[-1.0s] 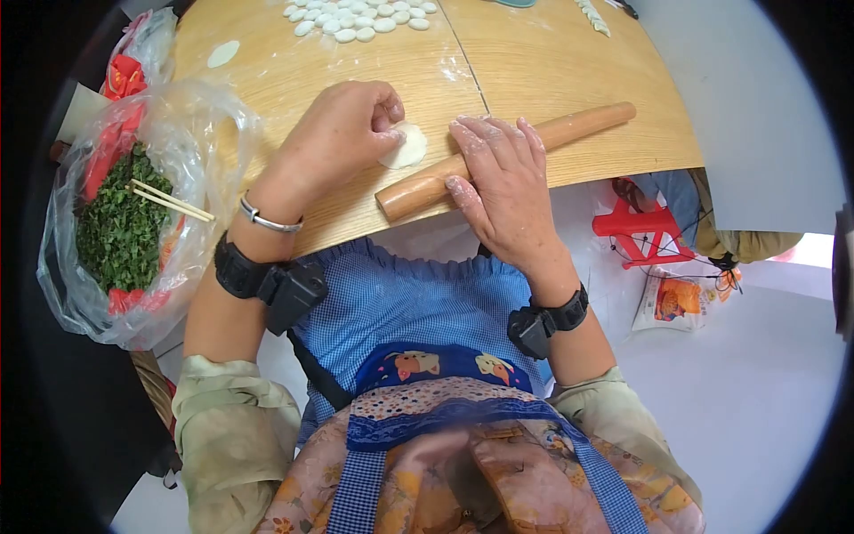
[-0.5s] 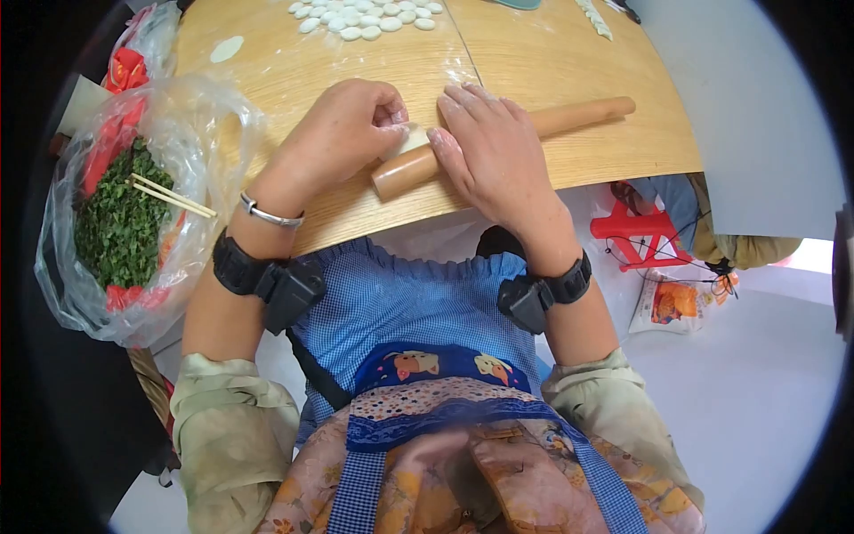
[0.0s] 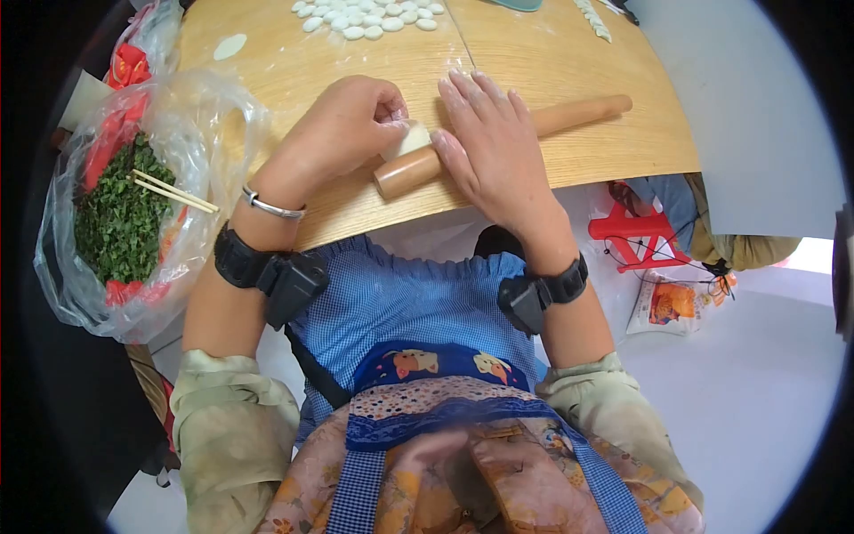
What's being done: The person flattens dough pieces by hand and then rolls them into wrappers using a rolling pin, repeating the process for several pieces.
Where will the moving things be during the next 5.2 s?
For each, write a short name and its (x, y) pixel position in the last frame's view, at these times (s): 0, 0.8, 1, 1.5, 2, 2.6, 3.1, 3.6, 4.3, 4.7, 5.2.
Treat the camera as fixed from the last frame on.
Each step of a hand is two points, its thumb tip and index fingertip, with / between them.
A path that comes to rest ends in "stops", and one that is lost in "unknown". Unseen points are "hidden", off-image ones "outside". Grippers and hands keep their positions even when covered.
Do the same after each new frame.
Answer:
wooden rolling pin: (503, 138) (505, 143) (498, 124) (513, 157) (510, 155) (505, 144) (504, 140) (512, 156) (504, 133) (506, 138) (513, 155)
right hand: (439, 135)/(451, 85) (439, 145)/(455, 102) (417, 109)/(438, 71) (459, 180)/(478, 123) (457, 175)/(473, 121) (447, 152)/(461, 113) (441, 134)/(457, 97) (454, 171)/(475, 116) (429, 126)/(451, 84) (437, 138)/(457, 93) (463, 178)/(480, 124)

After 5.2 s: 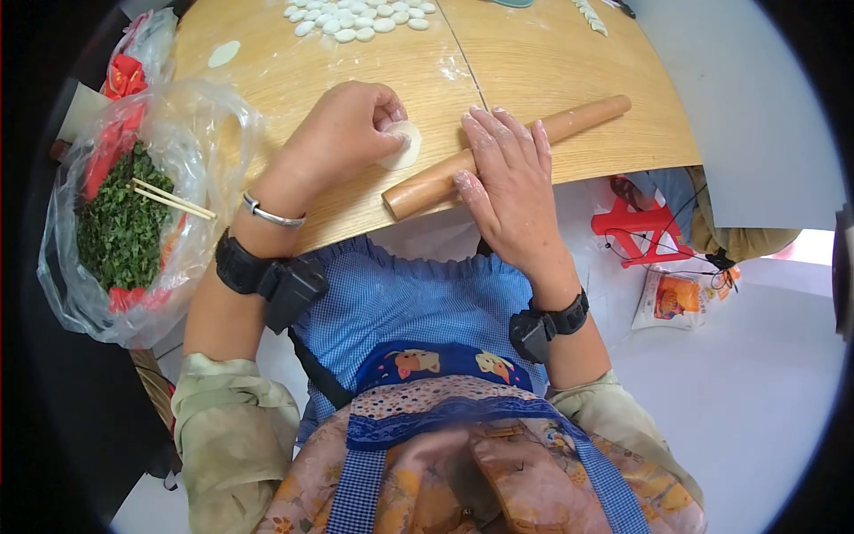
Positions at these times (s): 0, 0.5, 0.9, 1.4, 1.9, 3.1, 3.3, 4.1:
wooden rolling pin: (507, 151) (496, 131) (499, 131) (505, 144) (505, 149) (508, 152) (504, 144) (505, 145)
right hand: (458, 176)/(473, 122) (428, 127)/(445, 87) (430, 129)/(445, 86) (450, 162)/(465, 113) (454, 167)/(468, 121) (458, 177)/(481, 120) (450, 162)/(468, 109) (453, 167)/(479, 113)

